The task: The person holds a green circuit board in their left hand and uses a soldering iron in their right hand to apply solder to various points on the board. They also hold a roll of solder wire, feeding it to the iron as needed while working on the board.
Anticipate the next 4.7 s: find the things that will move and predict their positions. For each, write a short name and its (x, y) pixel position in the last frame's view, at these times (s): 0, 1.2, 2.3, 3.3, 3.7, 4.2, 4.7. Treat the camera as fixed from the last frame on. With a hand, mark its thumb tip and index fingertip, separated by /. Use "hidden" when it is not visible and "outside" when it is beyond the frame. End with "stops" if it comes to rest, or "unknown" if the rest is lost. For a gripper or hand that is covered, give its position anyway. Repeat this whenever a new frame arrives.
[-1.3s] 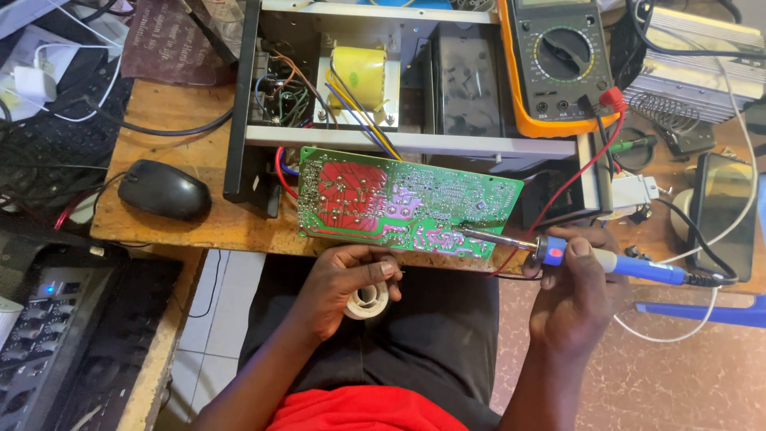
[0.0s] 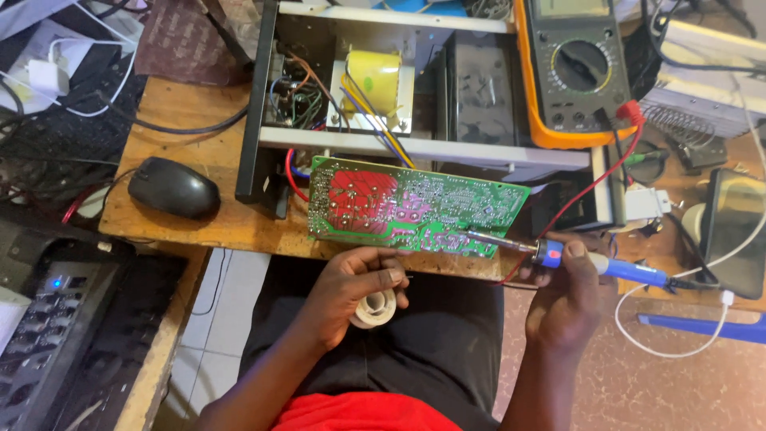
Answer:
blue soldering iron: (574, 257) outside (731, 173) stops
white solder wire spool: (373, 306) (358, 331) (376, 342) (543, 260) hidden hidden hidden
left hand: (401, 275)/(409, 256) (387, 298)/(403, 286) (387, 307)/(397, 283) (346, 266)/(334, 270) (329, 243)/(328, 254) (303, 240)/(319, 226) (305, 240)/(295, 191)
right hand: (570, 246)/(560, 239) outside (360, 376)/(380, 297) (554, 286)/(542, 253) (492, 275)/(515, 222) (519, 239)/(529, 214) (514, 203)/(512, 184)

